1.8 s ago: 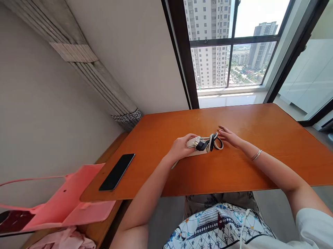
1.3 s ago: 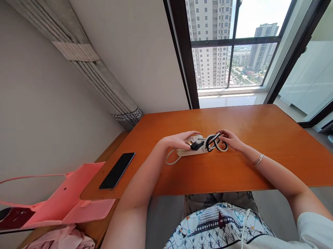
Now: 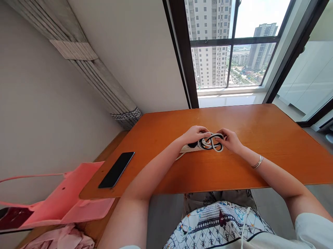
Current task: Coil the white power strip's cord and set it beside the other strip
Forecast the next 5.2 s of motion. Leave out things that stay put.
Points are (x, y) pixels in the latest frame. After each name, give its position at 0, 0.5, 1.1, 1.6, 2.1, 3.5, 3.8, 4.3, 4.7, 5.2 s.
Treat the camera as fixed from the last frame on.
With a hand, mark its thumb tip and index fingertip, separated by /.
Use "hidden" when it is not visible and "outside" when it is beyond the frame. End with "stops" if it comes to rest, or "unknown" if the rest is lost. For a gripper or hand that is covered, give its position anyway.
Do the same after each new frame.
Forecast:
cream power strip with black cord: (191, 148) (193, 146) (196, 142) (198, 142) (201, 140) (182, 132) (181, 128) (203, 142) (211, 150) (201, 145)
left hand: (212, 134)/(210, 136) (208, 131)/(208, 132) (203, 121)/(202, 121) (209, 125)/(210, 126) (200, 145)/(201, 137) (186, 129)/(182, 123) (182, 123)/(178, 118) (204, 142)/(206, 125) (216, 145)/(217, 139) (190, 109)/(193, 114)
right hand: (214, 138)/(216, 136) (217, 150)/(213, 133) (216, 130)/(221, 128) (229, 128)/(229, 124) (224, 137)/(224, 133) (215, 132)/(214, 126) (214, 132)/(216, 134) (232, 103)/(232, 106) (227, 104)/(228, 108) (221, 143)/(216, 137)

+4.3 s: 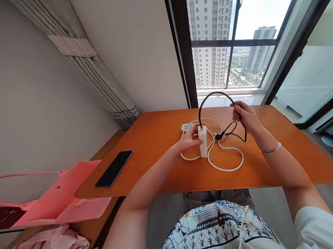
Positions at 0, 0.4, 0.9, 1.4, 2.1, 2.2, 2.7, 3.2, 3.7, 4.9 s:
cream power strip with black cord: (203, 142) (211, 149) (200, 144) (208, 150) (207, 150) (209, 151) (208, 151) (206, 146) (209, 148) (209, 149)
left hand: (203, 142)/(205, 125) (216, 144)/(216, 139) (191, 109)/(193, 114) (214, 122)/(221, 130) (210, 115)/(203, 131) (212, 116)/(202, 133) (193, 108)/(195, 125) (202, 112)/(201, 127) (212, 119)/(217, 131) (202, 110)/(199, 129)
right hand: (231, 103)/(232, 107) (227, 104)/(227, 108) (220, 143)/(215, 137) (216, 128)/(214, 124) (228, 114)/(225, 117) (224, 113)/(219, 116) (219, 149)/(216, 139) (213, 154)/(210, 151) (209, 125)/(210, 114) (220, 121)/(210, 123)

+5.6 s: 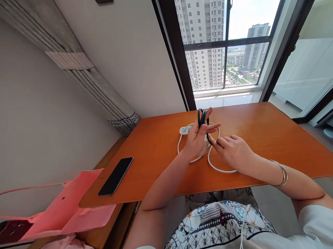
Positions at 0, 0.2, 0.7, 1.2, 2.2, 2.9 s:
cream power strip with black cord: (204, 147) (208, 157) (211, 158) (213, 152) (223, 126) (224, 122)
left hand: (206, 123)/(210, 122) (214, 128)/(220, 129) (207, 118)/(205, 130) (187, 107)/(193, 123) (210, 124)/(209, 130) (211, 124)/(213, 124)
right hand: (219, 146)/(210, 143) (213, 144)/(211, 148) (215, 122)/(208, 105) (215, 135)/(211, 130) (216, 135)/(212, 127) (220, 120)/(221, 121)

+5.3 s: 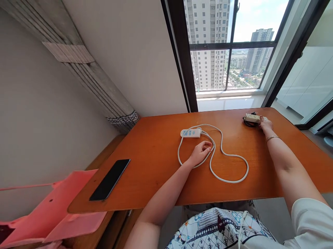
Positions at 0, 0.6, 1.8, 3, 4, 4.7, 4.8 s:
white power strip with blue sockets: (191, 133) (191, 133) (199, 136) (206, 157) (209, 162) (215, 164) (213, 165)
left hand: (211, 148)/(212, 146) (206, 144)/(207, 142) (184, 108)/(193, 108) (222, 135)/(216, 143) (212, 131)/(219, 134) (210, 126)/(209, 133) (203, 120)/(202, 130)
right hand: (261, 114)/(258, 122) (216, 132)/(216, 132) (209, 136)/(205, 125) (213, 137)/(215, 125) (219, 120)/(222, 129) (225, 117)/(220, 125) (224, 120)/(218, 124)

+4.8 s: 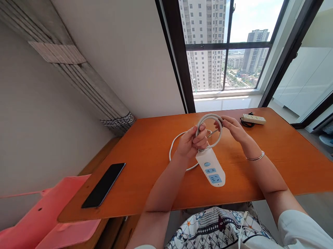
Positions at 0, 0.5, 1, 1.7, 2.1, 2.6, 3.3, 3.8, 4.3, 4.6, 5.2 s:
white power strip with blue sockets: (211, 167) (196, 148) (194, 141) (198, 141) (205, 154) (207, 171) (206, 171) (204, 160) (199, 146) (201, 141) (195, 132)
left hand: (200, 122)/(199, 132) (155, 111)/(163, 124) (158, 108)/(167, 124) (194, 125)/(194, 128) (205, 130)/(210, 135) (209, 129)/(209, 140) (208, 129)/(208, 140) (172, 113)/(179, 127) (161, 110)/(172, 125) (189, 121)/(193, 126) (202, 128)/(200, 129)
right hand: (221, 122)/(215, 126) (205, 138)/(204, 137) (210, 137)/(205, 135) (211, 149)/(204, 149) (210, 135)/(211, 129) (211, 130)/(211, 129) (216, 127)/(213, 130) (219, 122)/(213, 121) (214, 129)/(207, 122) (214, 136)/(208, 132) (211, 148)/(201, 136)

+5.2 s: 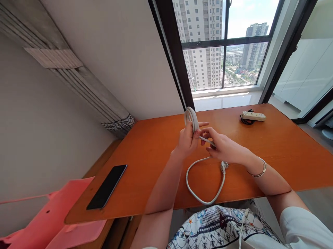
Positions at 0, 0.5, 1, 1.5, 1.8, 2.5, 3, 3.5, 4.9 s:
white power strip with blue sockets: (194, 131) (201, 145) (207, 147) (215, 154) (217, 157) (220, 165) (199, 138) (210, 159) (214, 161)
left hand: (200, 128)/(198, 128) (200, 125)/(199, 129) (193, 125)/(197, 130) (193, 122)/(196, 135) (189, 119)/(193, 133) (202, 123)/(203, 136) (184, 115)/(188, 122) (205, 124)/(202, 134) (183, 118)/(189, 131)
right hand: (209, 147)/(200, 135) (212, 133)/(207, 133) (214, 148)/(207, 125) (209, 125)/(213, 128) (210, 122)/(216, 126) (214, 118)/(209, 124) (203, 159)/(198, 153) (216, 118)/(209, 116) (210, 122)/(203, 117)

